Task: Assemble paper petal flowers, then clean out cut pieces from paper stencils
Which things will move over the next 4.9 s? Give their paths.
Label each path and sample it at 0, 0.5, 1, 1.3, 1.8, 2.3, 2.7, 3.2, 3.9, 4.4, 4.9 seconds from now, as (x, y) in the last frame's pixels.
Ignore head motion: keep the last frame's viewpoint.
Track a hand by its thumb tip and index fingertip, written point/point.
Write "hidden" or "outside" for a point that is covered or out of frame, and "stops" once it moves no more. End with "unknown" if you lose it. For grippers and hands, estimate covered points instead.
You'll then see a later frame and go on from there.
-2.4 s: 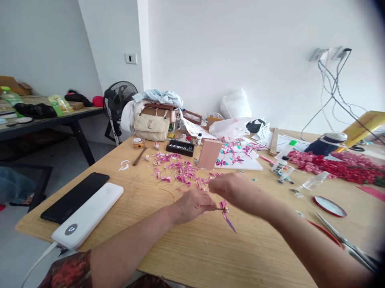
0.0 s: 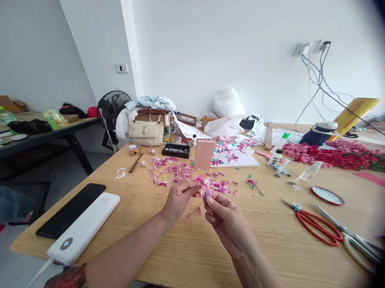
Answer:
pink paper flower sprig with purple leaf: (205, 189) (205, 187) (205, 186) (203, 184) (206, 186) (211, 193) (205, 201) (207, 186) (197, 174) (200, 178) (203, 182)
left hand: (200, 187)/(202, 191) (199, 186)/(201, 189) (199, 185)/(201, 189) (197, 184)/(199, 186) (199, 188)/(202, 189) (206, 196)/(208, 198) (208, 204)/(209, 212) (199, 189)/(201, 189) (191, 180)/(194, 181) (193, 182)/(197, 185) (195, 184)/(201, 184)
right hand: (208, 197)/(207, 198) (209, 193)/(210, 204) (212, 196)/(213, 206) (217, 195)/(215, 203) (204, 211)/(203, 222) (213, 191)/(217, 202) (221, 211)/(213, 214) (211, 191)/(216, 201) (230, 205)/(228, 193) (194, 182)/(197, 184) (197, 181)/(202, 185)

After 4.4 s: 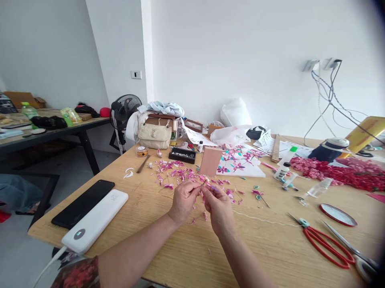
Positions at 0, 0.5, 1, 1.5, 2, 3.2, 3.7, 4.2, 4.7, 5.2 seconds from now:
pink paper flower sprig with purple leaf: (208, 183) (210, 188) (209, 187) (214, 188) (231, 178) (246, 175) (241, 177) (238, 176) stops
left hand: (201, 187)/(205, 190) (203, 189)/(208, 189) (203, 189)/(205, 192) (208, 190)/(212, 192) (227, 184)/(229, 188) (231, 194)/(225, 200) (170, 158)/(170, 159) (170, 159)/(169, 160) (167, 157)/(166, 156) (168, 153)/(167, 153)
right hand: (202, 187)/(205, 189) (205, 186)/(209, 190) (204, 188)/(207, 191) (210, 189)/(214, 191) (225, 178)/(227, 181) (238, 175)/(246, 188) (235, 178)/(242, 190) (231, 179)/(238, 190) stops

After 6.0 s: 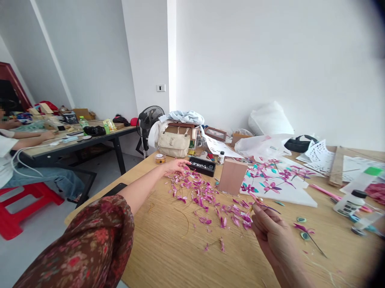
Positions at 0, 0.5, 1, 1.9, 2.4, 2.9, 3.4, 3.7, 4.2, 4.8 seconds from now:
pink paper flower sprig with purple leaf: (262, 204) (260, 203) (263, 205) (261, 207) (257, 207) (254, 206) (254, 207) (253, 209) (248, 210) (247, 211)
pink paper petal on wire: hidden (188, 162) (206, 170) (249, 221) (242, 223) (244, 219) hidden hidden hidden hidden
left hand: (185, 173)/(191, 165) (185, 173)/(192, 162) (206, 172)/(205, 172) (250, 216)/(246, 207) (244, 218)/(241, 211) (245, 206)/(242, 209) (253, 209)/(251, 213) (250, 218)/(249, 220) (243, 218)/(246, 222) (239, 222)/(237, 225)
right hand: (254, 204)/(264, 221) (254, 204)/(266, 223) (256, 205)/(267, 221) (256, 207)/(265, 223) (252, 208)/(262, 223) (251, 209)/(252, 213) (252, 207)/(252, 212) (250, 207)/(251, 213) (246, 209)/(246, 215) (243, 210)/(244, 207)

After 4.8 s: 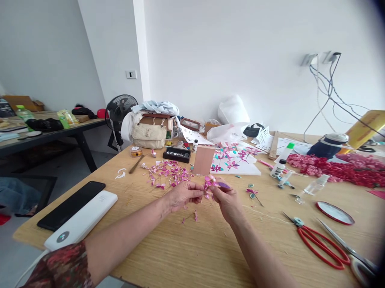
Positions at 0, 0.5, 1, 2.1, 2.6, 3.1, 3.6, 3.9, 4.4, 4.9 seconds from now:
pink paper flower sprig with purple leaf: (212, 185) (219, 181) (222, 180) (218, 180) (216, 181) stops
left hand: (206, 194)/(205, 197) (161, 170)/(160, 171) (157, 164)/(160, 166) (165, 156)/(164, 155) (162, 158)/(162, 160) (160, 161)/(159, 160) (161, 157)/(160, 157) (164, 154)/(164, 155) (164, 154)/(160, 155) (162, 157)/(159, 157)
right hand: (210, 184)/(211, 182) (214, 182)/(213, 183) (216, 181)/(216, 183) (213, 185)/(215, 185) (211, 185)/(215, 188) (211, 185)/(214, 188) (210, 186)/(215, 189) (210, 186)/(215, 191) (210, 186)/(212, 188) (209, 187)/(211, 187)

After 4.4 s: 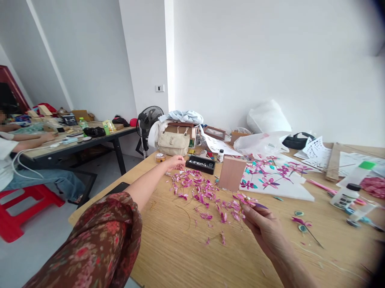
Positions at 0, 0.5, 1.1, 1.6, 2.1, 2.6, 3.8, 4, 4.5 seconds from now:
left hand: (188, 163)/(184, 163) (186, 166)/(183, 166) (186, 161)/(182, 161) (184, 170)/(182, 171) (184, 190)/(187, 191) (185, 194)/(186, 194) (198, 178)/(198, 179) (200, 175)/(199, 174) (196, 171)/(198, 171)

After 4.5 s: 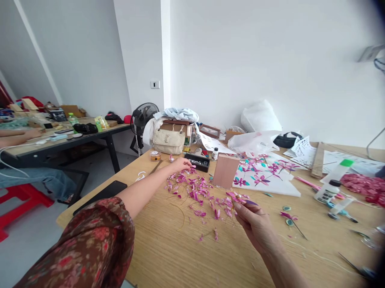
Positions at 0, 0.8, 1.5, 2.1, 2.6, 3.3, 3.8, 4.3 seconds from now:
pink paper petal on wire: (192, 166) (187, 162) (184, 161) (186, 167) (185, 162) hidden hidden hidden
left hand: (191, 169)/(192, 169) (189, 166)/(189, 166) (186, 158)/(187, 163) (190, 171)/(185, 173) (188, 161)/(188, 169) (189, 171)/(194, 170) (200, 172)/(198, 172) (203, 175)/(206, 178)

